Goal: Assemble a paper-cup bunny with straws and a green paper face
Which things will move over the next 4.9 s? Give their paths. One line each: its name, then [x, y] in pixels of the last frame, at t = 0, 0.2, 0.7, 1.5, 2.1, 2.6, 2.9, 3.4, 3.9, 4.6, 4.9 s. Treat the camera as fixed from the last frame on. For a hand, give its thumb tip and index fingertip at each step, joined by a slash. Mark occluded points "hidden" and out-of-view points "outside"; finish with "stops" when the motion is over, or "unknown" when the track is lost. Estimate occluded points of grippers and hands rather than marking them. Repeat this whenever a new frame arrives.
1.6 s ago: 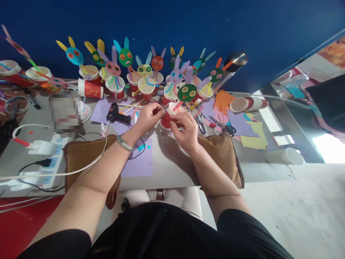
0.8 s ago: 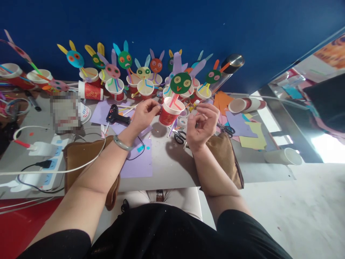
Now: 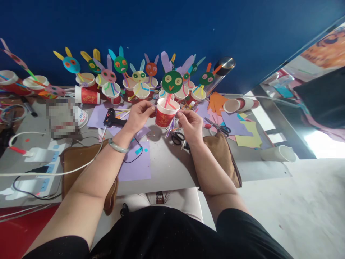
right hand: [178, 112]/[176, 115] [177, 110]/[177, 114] [175, 113]/[175, 112] [177, 110]/[179, 115] [175, 111]/[178, 116] [175, 112]/[177, 117] [175, 113]/[178, 117] [177, 117]/[179, 118] [175, 116]/[180, 118] [173, 114]/[178, 117] [172, 117]/[177, 115]

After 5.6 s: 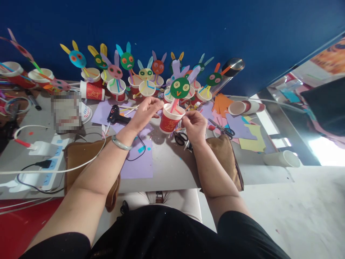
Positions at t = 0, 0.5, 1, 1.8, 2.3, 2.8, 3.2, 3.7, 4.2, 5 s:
red paper-cup bunny with green face: [174, 110] [166, 114] [165, 114] [163, 111] [161, 109] [162, 110] [163, 111] stops
left hand: [164, 102]/[159, 104] [176, 128]/[166, 111] [169, 120]/[167, 113] [167, 115]/[163, 112] [167, 114]/[160, 110] [169, 115]/[162, 111] [169, 116]/[164, 112] stops
right hand: [179, 115]/[183, 117] [173, 120]/[176, 121] [173, 121]/[174, 122] [171, 121]/[172, 119] [174, 121]/[173, 123] stops

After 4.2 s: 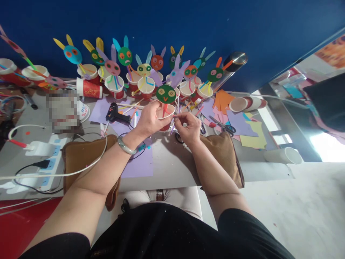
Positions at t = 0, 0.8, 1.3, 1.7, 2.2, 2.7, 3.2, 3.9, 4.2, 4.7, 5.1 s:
red paper-cup bunny with green face: [164, 110] [164, 110] [165, 110] [165, 111] [165, 111] [164, 110] [160, 106] [181, 103] [179, 103] [176, 104] [175, 103]
left hand: [171, 115]/[167, 110] [170, 116]/[166, 110] [172, 117]/[166, 111] [172, 117]/[168, 110] [174, 117]/[167, 111] [172, 117]/[165, 110] [172, 109]/[162, 106] [156, 91]/[157, 100] [169, 105]/[163, 105] [170, 106]/[162, 108] [167, 105]/[161, 108]
right hand: [175, 118]/[173, 119] [174, 117]/[173, 120] [174, 117]/[174, 121] [174, 118]/[175, 121] [174, 117]/[175, 120] [172, 119]/[175, 117] [165, 123]/[173, 110] [173, 122]/[184, 94] [172, 122]/[183, 95] [170, 124]/[182, 95] [171, 123]/[181, 97]

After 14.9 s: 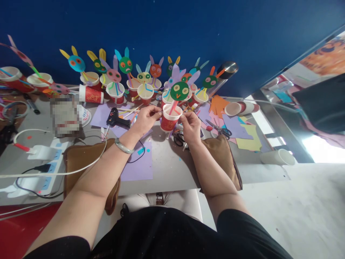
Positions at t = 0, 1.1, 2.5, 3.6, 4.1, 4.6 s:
red paper-cup bunny with green face: [172, 110] [173, 110] [164, 119] [160, 123] stops
black marker pen: hidden hidden [197, 129] [197, 129] [191, 134] [175, 125]
right hand: [180, 114]/[181, 119] [181, 113]/[181, 118] [170, 119]/[174, 123] [198, 132]/[192, 131] [197, 130]/[195, 133] [181, 123]/[180, 125]

